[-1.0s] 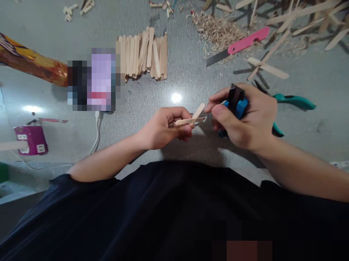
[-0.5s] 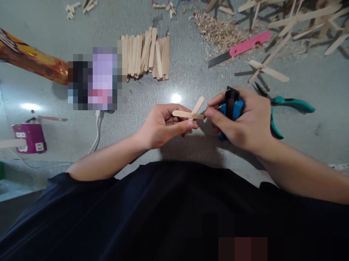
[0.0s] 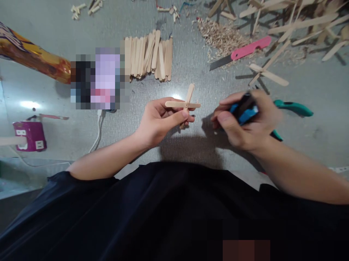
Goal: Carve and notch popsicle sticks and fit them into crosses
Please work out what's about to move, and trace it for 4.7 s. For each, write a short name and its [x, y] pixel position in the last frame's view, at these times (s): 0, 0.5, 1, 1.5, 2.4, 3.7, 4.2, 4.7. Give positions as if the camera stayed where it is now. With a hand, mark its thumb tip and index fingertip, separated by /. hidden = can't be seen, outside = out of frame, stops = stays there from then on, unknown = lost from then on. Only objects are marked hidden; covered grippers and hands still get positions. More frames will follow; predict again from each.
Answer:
blue utility knife: [244, 112] [210, 115] [209, 117] [208, 117] [206, 118] stops
notched wooden popsicle stick: [183, 104] [180, 106] [181, 110] [182, 109] [185, 113] [182, 113] stops
left hand: [199, 111]/[192, 112] [196, 111]/[183, 113] [198, 114]/[183, 119] [197, 115]/[183, 118] [196, 112]/[181, 118] [198, 110]/[177, 119] stops
right hand: [217, 112]/[215, 100] [198, 126]/[196, 104] [197, 126]/[195, 104] [198, 125]/[196, 104] [197, 125]/[195, 105] [193, 124]/[201, 119] stops

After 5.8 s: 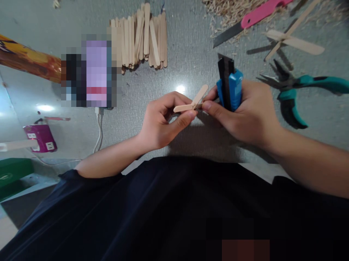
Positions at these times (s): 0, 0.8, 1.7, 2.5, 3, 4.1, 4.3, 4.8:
blue utility knife: [230, 86] [212, 106] [206, 113] [238, 91] [231, 85] [219, 73] [221, 69] [222, 83]
notched wooden popsicle stick: [196, 99] [187, 90] [185, 104] [190, 103] [191, 108] [171, 80] [165, 72] [172, 71]
notched wooden popsicle stick: [189, 107] [180, 107] [180, 116] [184, 111] [193, 110] [172, 90] stops
left hand: [204, 114]/[186, 120] [198, 119]/[182, 115] [190, 113]/[180, 120] [203, 113]/[186, 118] [206, 119]/[184, 122] [178, 81]/[169, 95] [173, 68]/[171, 93] [172, 75]/[178, 94]
right hand: [202, 99]/[206, 103] [206, 118]/[215, 114] [197, 118]/[206, 117] [207, 100]/[210, 100] [206, 98]/[210, 102] [207, 90]/[199, 52] [218, 81]/[222, 22] [211, 98]/[207, 82]

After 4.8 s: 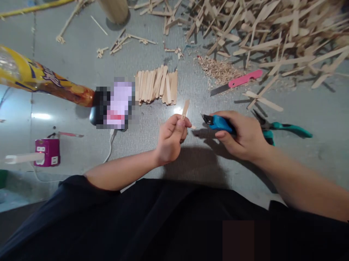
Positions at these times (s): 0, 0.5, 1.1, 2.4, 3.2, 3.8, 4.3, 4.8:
blue utility knife: [219, 123] [212, 131] [213, 134] [217, 131] [216, 132] [216, 132] [217, 136] [215, 136]
notched wooden popsicle stick: [184, 113] [190, 121] [193, 122] [193, 120] [195, 123] [194, 122] [199, 128] [197, 128]
left hand: [185, 117]/[187, 128] [194, 128]/[188, 140] [194, 131]/[195, 145] [194, 128]/[191, 144] [197, 130]/[193, 146] [197, 130]/[194, 147] [200, 139]/[194, 153] [201, 141]/[194, 152]
right hand: [212, 134]/[207, 120] [206, 138]/[206, 129] [210, 142]/[208, 135] [212, 138]/[218, 136] [211, 138]/[215, 135] [211, 138]/[216, 135] [214, 144]/[226, 144] [212, 145]/[222, 144]

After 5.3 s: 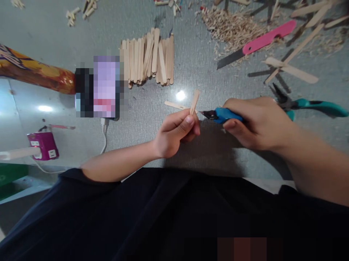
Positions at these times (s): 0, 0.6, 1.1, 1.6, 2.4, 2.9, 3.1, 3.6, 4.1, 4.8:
blue utility knife: [223, 115] [221, 117] [221, 118] [221, 118] [218, 123] [221, 112] [232, 106] [221, 117] [222, 121] [222, 123]
notched wooden popsicle stick: [193, 107] [195, 107] [195, 107] [196, 108] [196, 113] [192, 103] [191, 103] [192, 106] [198, 112] [197, 114]
left hand: [193, 118]/[193, 137] [197, 121]/[199, 134] [197, 121]/[196, 136] [197, 117]/[201, 136] [200, 129]/[195, 143] [199, 113]/[192, 132] [199, 113]/[191, 132] [199, 117]/[193, 134] [203, 126]/[196, 142] [202, 130]/[194, 144]
right hand: [219, 125]/[230, 123] [216, 126]/[222, 119] [215, 127]/[221, 120] [216, 128]/[217, 122] [212, 132]/[220, 127] [209, 123]/[221, 106] [218, 122]/[223, 102] [213, 129]/[216, 116] [214, 134]/[218, 124] [214, 135]/[221, 128]

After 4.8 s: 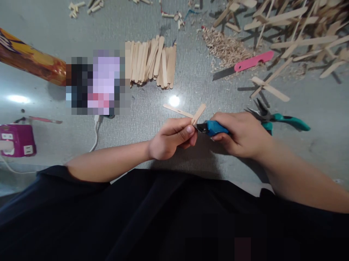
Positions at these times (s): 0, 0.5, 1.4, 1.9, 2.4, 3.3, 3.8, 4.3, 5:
blue utility knife: [215, 128] [214, 127] [218, 123] [217, 126] [216, 130] [217, 124] [217, 130] [216, 124] [217, 121]
notched wooden popsicle stick: [196, 117] [195, 118] [194, 111] [196, 116] [199, 123] [196, 114] [198, 121] [197, 115] [195, 110]
left hand: [200, 132]/[190, 146] [201, 132]/[192, 144] [197, 126]/[192, 140] [199, 130]/[192, 143] [208, 138]/[191, 147] [196, 127]/[190, 144] [203, 138]/[187, 149] [205, 131]/[190, 142] [201, 122]/[188, 137]
right hand: [209, 138]/[214, 133] [207, 137]/[210, 130] [212, 132]/[213, 126] [212, 135]/[218, 132] [212, 141]/[220, 136] [210, 134]/[215, 127] [213, 140]/[220, 136] [209, 134]/[217, 127] [209, 131]/[217, 125]

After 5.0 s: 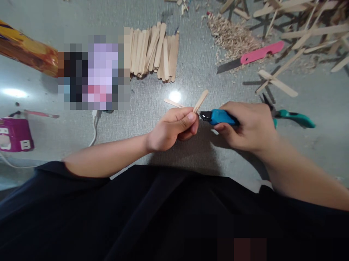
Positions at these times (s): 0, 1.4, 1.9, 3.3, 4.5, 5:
blue utility knife: [220, 117] [221, 124] [220, 121] [220, 121] [221, 117] [221, 117]
notched wooden popsicle stick: [198, 105] [201, 114] [198, 110] [199, 109] [196, 104] [198, 104]
left hand: [205, 117]/[190, 133] [208, 132]/[191, 143] [207, 125]/[193, 138] [206, 127]/[192, 139] [204, 116]/[190, 133] [208, 116]/[190, 135]
right hand: [212, 127]/[219, 121] [211, 136]/[225, 134] [211, 130]/[218, 125] [208, 133]/[220, 130] [206, 127]/[216, 117] [209, 130]/[215, 122]

